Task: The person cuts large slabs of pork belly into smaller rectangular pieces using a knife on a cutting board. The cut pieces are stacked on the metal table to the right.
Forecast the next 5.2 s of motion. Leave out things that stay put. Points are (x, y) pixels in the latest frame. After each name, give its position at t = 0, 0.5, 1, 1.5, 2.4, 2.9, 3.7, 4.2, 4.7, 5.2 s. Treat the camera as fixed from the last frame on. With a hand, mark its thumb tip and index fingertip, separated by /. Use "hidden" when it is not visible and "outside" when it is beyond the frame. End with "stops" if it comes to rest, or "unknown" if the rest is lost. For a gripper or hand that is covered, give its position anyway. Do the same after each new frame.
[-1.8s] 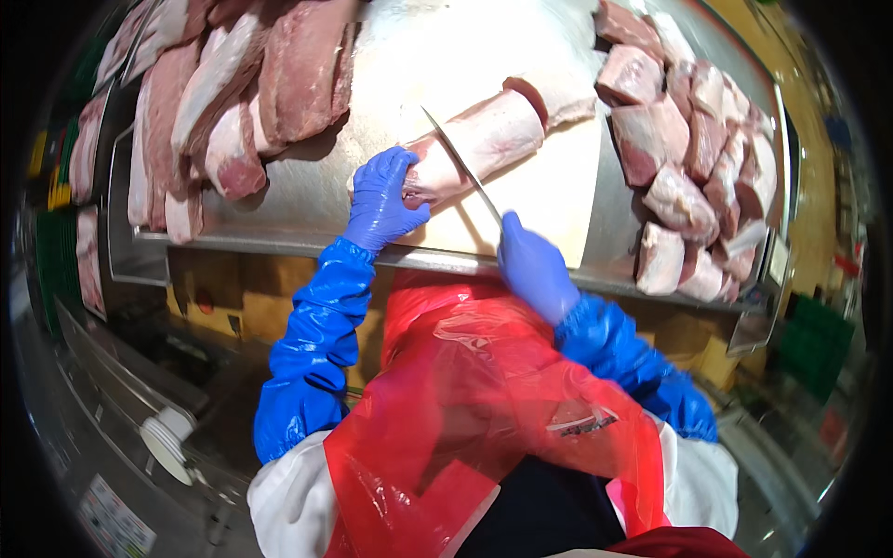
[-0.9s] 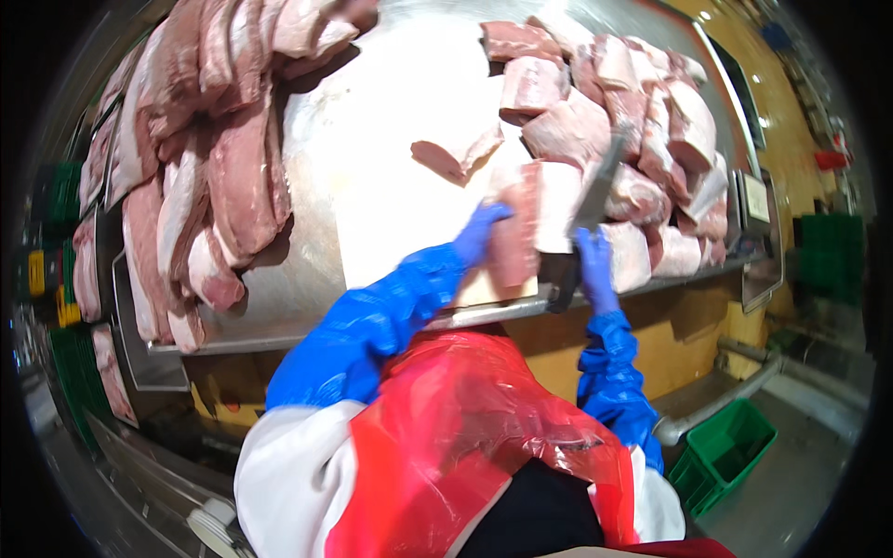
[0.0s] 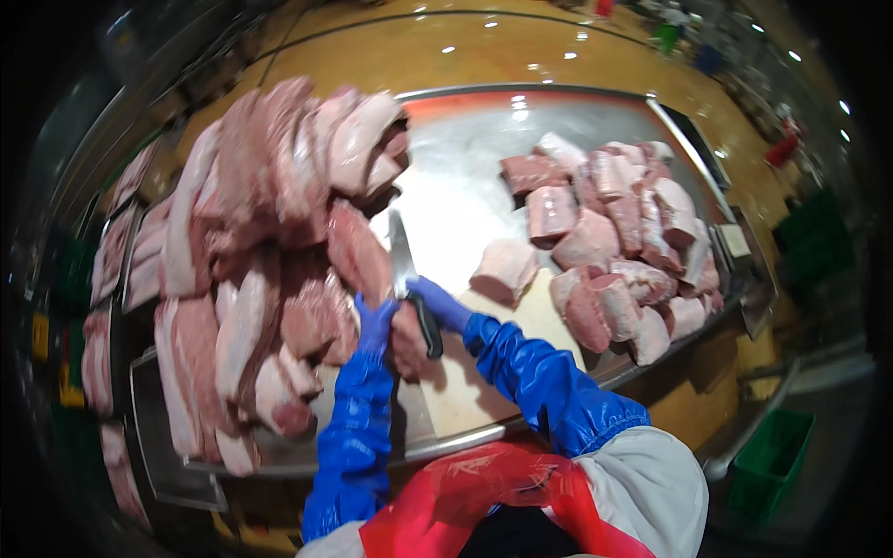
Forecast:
large black-handled knife: (407, 279) (521, 331) (551, 316) (525, 371) (464, 408) (481, 432) (699, 270) (689, 249) (649, 264) (590, 291)
long pork slab: (374, 279) (450, 348) (492, 358) (488, 368) (467, 379) (484, 359) hidden hidden hidden hidden
long pork slab: (360, 139) (360, 139) (360, 139) (360, 139) (360, 139) (360, 139) (360, 139) (360, 139) (360, 139) (380, 126)
cut pork chunk: hidden hidden hidden hidden hidden (377, 338) (501, 116) stops
cut pork chunk: hidden hidden hidden hidden (535, 331) (535, 331) (599, 265) (552, 268) (552, 231) (552, 231)
left hand: (394, 301)/(360, 288) (529, 385)/(533, 383) (428, 377)/(415, 372) (484, 391)/(465, 353) (429, 423)/(407, 383) (371, 350)/(366, 333) (620, 295)/(612, 254) (576, 294)/(555, 268) (538, 304)/(524, 280) (387, 150)/(367, 126)
right hand: (409, 278)/(399, 281) (466, 325)/(458, 322) (556, 352)/(558, 350) (556, 412)/(558, 399) (499, 458)/(502, 448) (519, 477)/(523, 470) (691, 282)/(689, 277) (676, 258)/(675, 258) (640, 276)/(636, 274) (585, 314)/(580, 316)

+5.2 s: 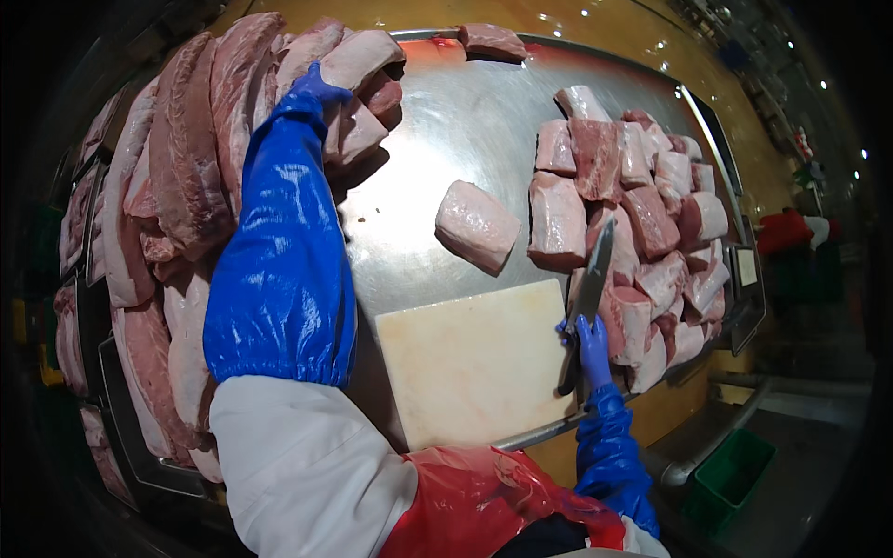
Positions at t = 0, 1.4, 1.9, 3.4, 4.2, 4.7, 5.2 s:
large black-handled knife: (590, 293) (597, 309) (529, 333) (461, 409) (640, 312) (603, 323) (676, 283)
long pork slab: (349, 63) (517, 386) (502, 401) (468, 410) hidden hidden hidden
left hand: (354, 95)/(330, 63) (561, 352)/(559, 299) (472, 427)/(468, 376) (408, 419)/(388, 366) (552, 316)/(554, 304) (570, 360)/(570, 335) (462, 303)/(424, 286)
right hand: (580, 319)/(574, 318) (584, 348)/(583, 343) (546, 395)/(552, 377) (473, 436)/(475, 423) (616, 343)/(609, 321) (593, 371)/(597, 349) (660, 302)/(656, 294)

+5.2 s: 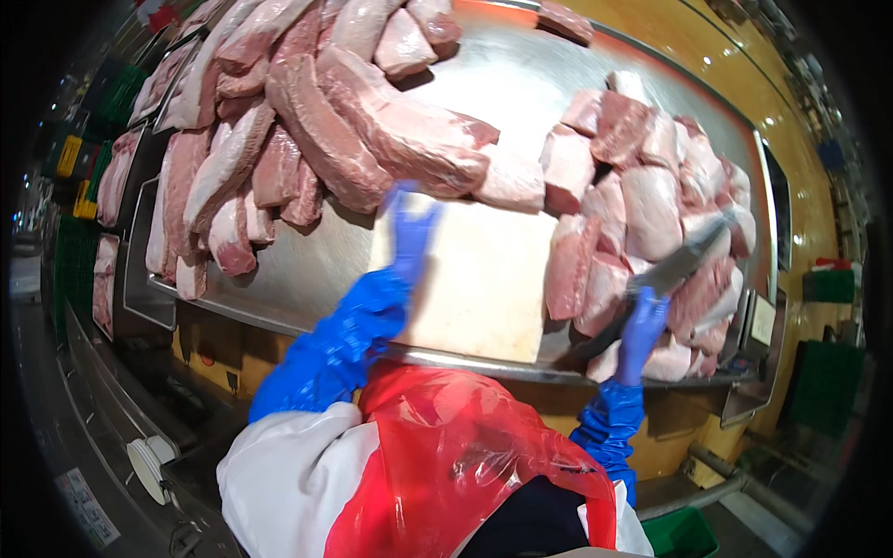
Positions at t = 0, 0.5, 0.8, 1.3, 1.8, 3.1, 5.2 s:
large black-handled knife: (670, 272) (363, 122) (341, 150) (566, 298) (479, 248) (410, 281) (738, 253)
long pork slab: (328, 133) (332, 138) (385, 227) (472, 289) (456, 286) (431, 286) hidden
left hand: (441, 201)/(414, 177) (320, 148)/(337, 133) (364, 250)/(388, 205) (430, 302)/(447, 247) (429, 335)/(428, 272) (375, 338)/(356, 269) (597, 193)/(592, 173)
right hand: (646, 284)/(646, 277) (354, 140)/(355, 139) (358, 174)/(363, 168) (541, 332)/(539, 334) (498, 316)/(508, 309) (427, 353)/(433, 336) (714, 257)/(721, 265)

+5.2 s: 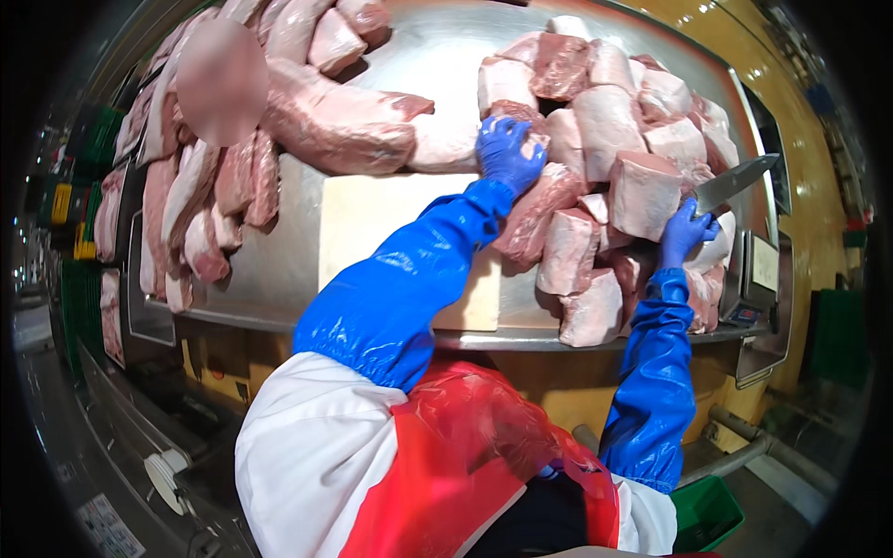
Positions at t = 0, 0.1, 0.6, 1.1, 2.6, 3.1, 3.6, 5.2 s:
large black-handled knife: (719, 188) (714, 181) (377, 115) (486, 198) (311, 281) (359, 364) (578, 290) (436, 227)
long pork slab: (335, 128) (335, 128) (330, 135) (376, 241) (376, 250) (389, 245) (526, 294) hidden
left hand: (538, 144)/(529, 124) (521, 147)/(509, 123) (308, 100)/(314, 110) (329, 288)/(339, 290) (318, 294)/(309, 242) (312, 212)/(326, 191) (453, 280)/(481, 257) (340, 236)/(342, 231)
right hand: (691, 196)/(703, 206) (689, 194)/(696, 194) (380, 128)/(392, 124) (482, 237)/(488, 236) (351, 337)/(359, 327) (390, 401)/(402, 395) (553, 311)/(566, 290) (451, 273)/(455, 270)

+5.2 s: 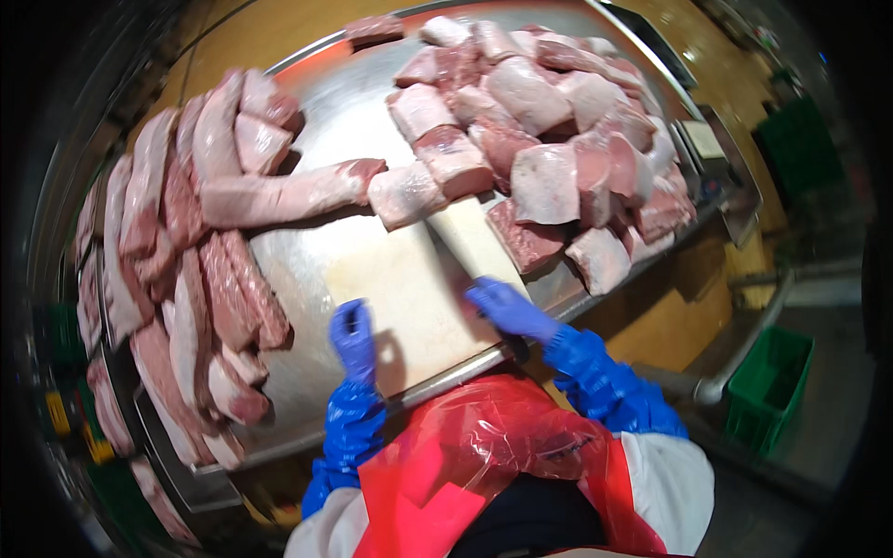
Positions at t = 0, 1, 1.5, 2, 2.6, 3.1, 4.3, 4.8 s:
large black-handled knife: (453, 258) (467, 270) stops
cut pork chunk: (406, 194) (406, 194) (406, 194) (406, 194) (406, 194) (406, 194) (473, 153) hidden
pile of cut pork pieces: (551, 139) (576, 148) (566, 128) (558, 87) (563, 63) (547, 69) stops
left hand: (364, 312)/(364, 306) (592, 287)/(577, 230) (599, 213)/(579, 179) (601, 151)/(575, 117) (622, 119)/(590, 90) (621, 146)/(600, 123) (472, 182)/(436, 144) (534, 258)/(529, 236)
right hand: (480, 292)/(479, 288) (640, 245)/(674, 204) (631, 197)/(658, 159) (624, 135)/(641, 103) (643, 99)/(652, 79) (665, 125)/(670, 120) (544, 222)/(538, 188) (576, 169)/(574, 154)

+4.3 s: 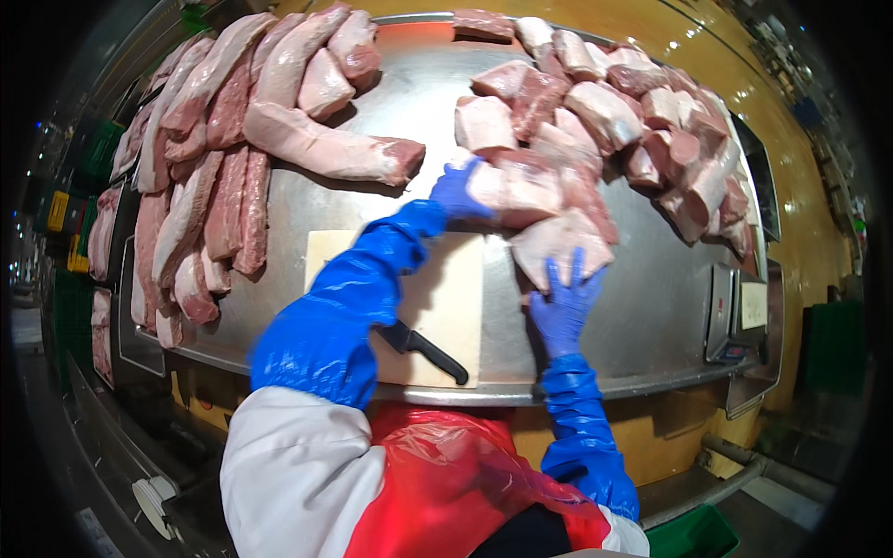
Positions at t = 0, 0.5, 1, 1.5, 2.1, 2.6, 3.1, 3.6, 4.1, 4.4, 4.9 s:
large black-handled knife: (416, 343) (416, 343) (374, 310) (467, 256) (501, 249) (404, 280) (409, 255) (312, 296) (363, 378) (494, 321) (569, 255)
long pork slab: (328, 148) (328, 148) (328, 148) (337, 152) (388, 272) (390, 281) (390, 273) (348, 289) (385, 280) (438, 345) hidden
left hand: (486, 217)/(471, 163) (494, 328)/(505, 303) (275, 268)/(271, 251) (352, 166)/(360, 147) (321, 320)/(306, 264) (379, 305)/(379, 252) (375, 303)/(376, 243) (315, 327)/(300, 266) (313, 260)/(311, 215) (419, 293)/(436, 286) (300, 114)/(256, 91)
right hand: (536, 293)/(545, 257) (598, 255)/(604, 238) (446, 363)/(445, 332) (460, 340)/(467, 335) (477, 323)/(498, 305) (435, 334)/(447, 330) (435, 313)/(448, 300) (354, 349)/(365, 345) (395, 422)/(405, 418) (468, 353)/(466, 360) (553, 290)/(556, 294)

